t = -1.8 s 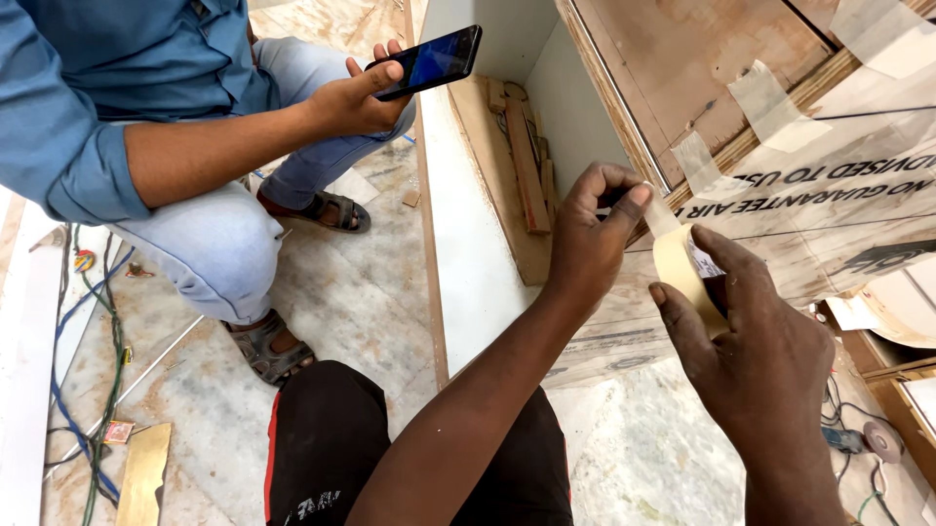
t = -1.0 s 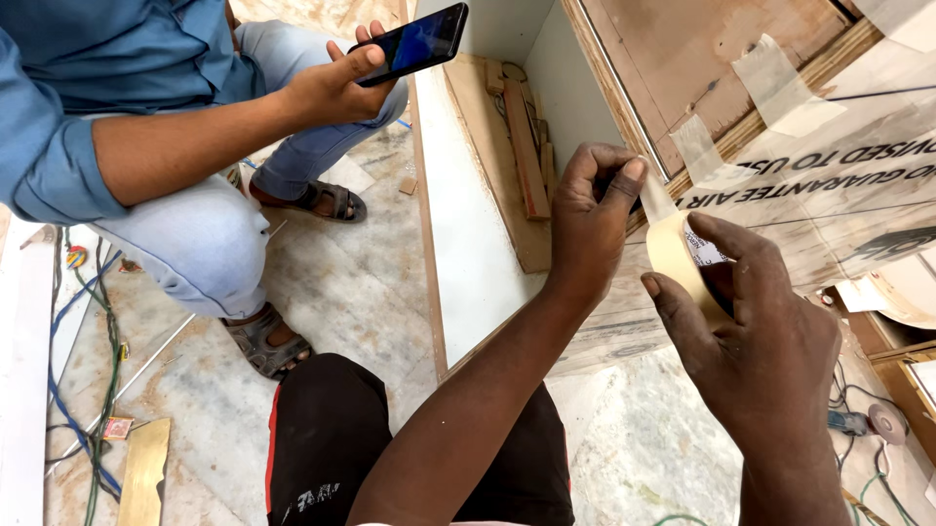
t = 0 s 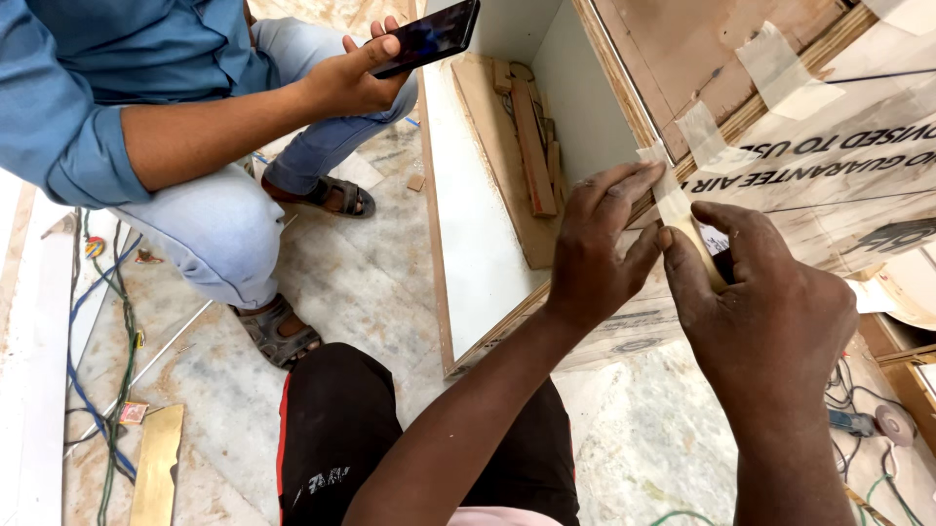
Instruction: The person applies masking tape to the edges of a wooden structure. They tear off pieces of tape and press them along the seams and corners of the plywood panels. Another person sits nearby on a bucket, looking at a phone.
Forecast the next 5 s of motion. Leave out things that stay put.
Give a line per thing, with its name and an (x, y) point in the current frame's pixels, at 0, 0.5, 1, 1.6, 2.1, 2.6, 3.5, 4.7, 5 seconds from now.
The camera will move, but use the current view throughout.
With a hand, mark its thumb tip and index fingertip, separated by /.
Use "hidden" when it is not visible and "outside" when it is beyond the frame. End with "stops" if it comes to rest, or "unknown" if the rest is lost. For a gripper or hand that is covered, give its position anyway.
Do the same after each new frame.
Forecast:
roll of masking tape: (705, 251) (735, 268) (750, 261) (719, 254) (696, 249) (719, 293) (598, 332) (535, 226) (526, 221)
left hand: (663, 225)/(654, 174) (666, 209)/(660, 169) (666, 216)/(655, 171) (686, 202)/(648, 169) (693, 198)/(640, 166) (697, 198)/(643, 169) (613, 378)/(591, 305) (558, 278)/(587, 240) (547, 270)/(557, 257)
right hand: (668, 241)/(705, 213) (708, 244)/(723, 230) (713, 235)/(727, 232) (704, 208)/(718, 203) (702, 207)/(703, 213) (728, 244)/(721, 243) (609, 342)/(617, 303) (636, 290)/(639, 296) (635, 276)/(632, 283)

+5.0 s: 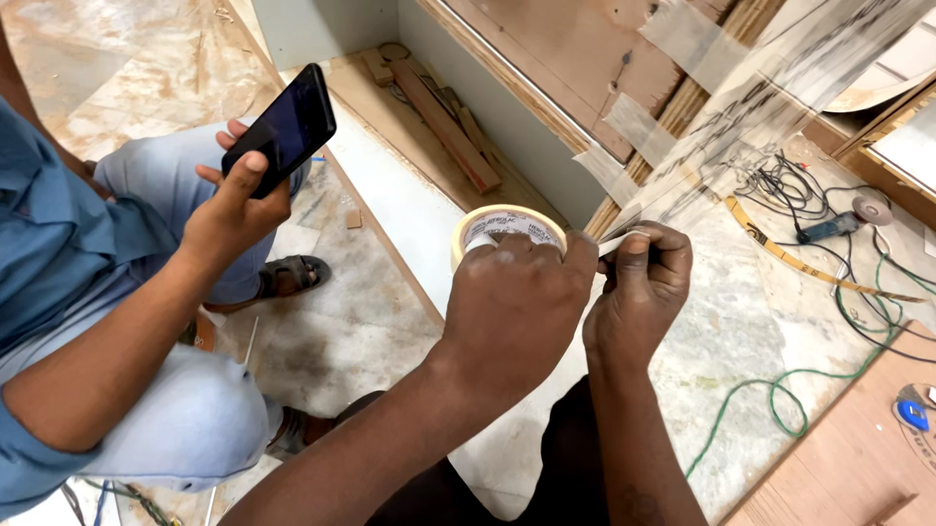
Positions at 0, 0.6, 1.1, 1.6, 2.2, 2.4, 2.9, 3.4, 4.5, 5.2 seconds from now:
roll of masking tape: (507, 243) (506, 245) (498, 188) (533, 161) (507, 157) (509, 160) (520, 175) (492, 165) (700, 268) (667, 236)
left hand: (557, 283)/(560, 264) (559, 280)/(563, 243) (549, 231)/(554, 215) (558, 206)/(573, 189) (546, 208)/(549, 194) (544, 208)/(549, 191) (539, 204)/(539, 190) (504, 194)/(503, 198) (567, 225)/(563, 193) (582, 208)/(589, 206)
right hand: (639, 233)/(638, 239) (625, 227)/(644, 230) (640, 216)/(647, 231) (568, 226)/(615, 220) (556, 211)/(596, 220) (556, 202)/(563, 195) (562, 212)/(567, 206) (560, 202)/(561, 200) (661, 261)/(684, 250) (619, 230)/(665, 213)

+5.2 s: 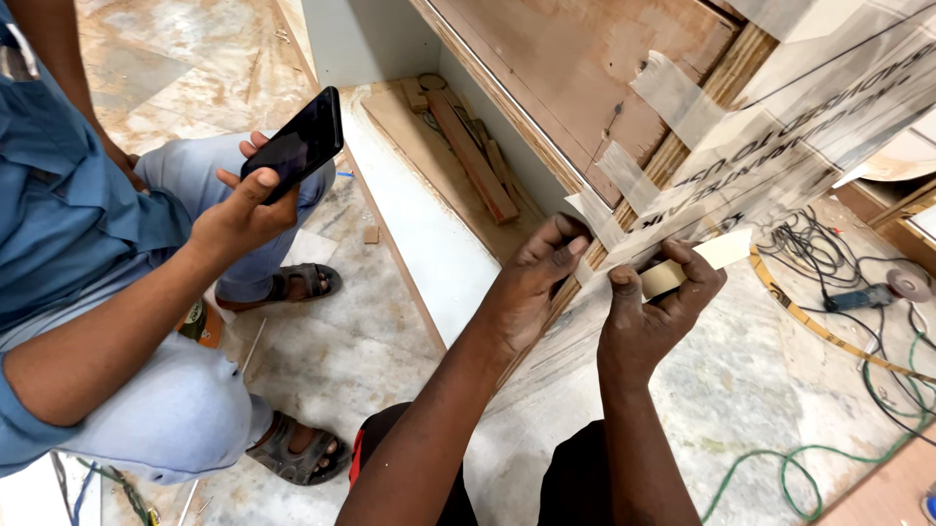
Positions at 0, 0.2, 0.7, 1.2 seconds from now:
roll of masking tape: (663, 279) (661, 281) (678, 281) (622, 280)
left hand: (577, 241)/(587, 241) (584, 241)/(602, 217) (567, 254)/(586, 254) (550, 319)/(528, 260)
right hand: (614, 267)/(665, 256) (617, 269)/(665, 260) (633, 261)/(681, 261) (571, 257)/(623, 258)

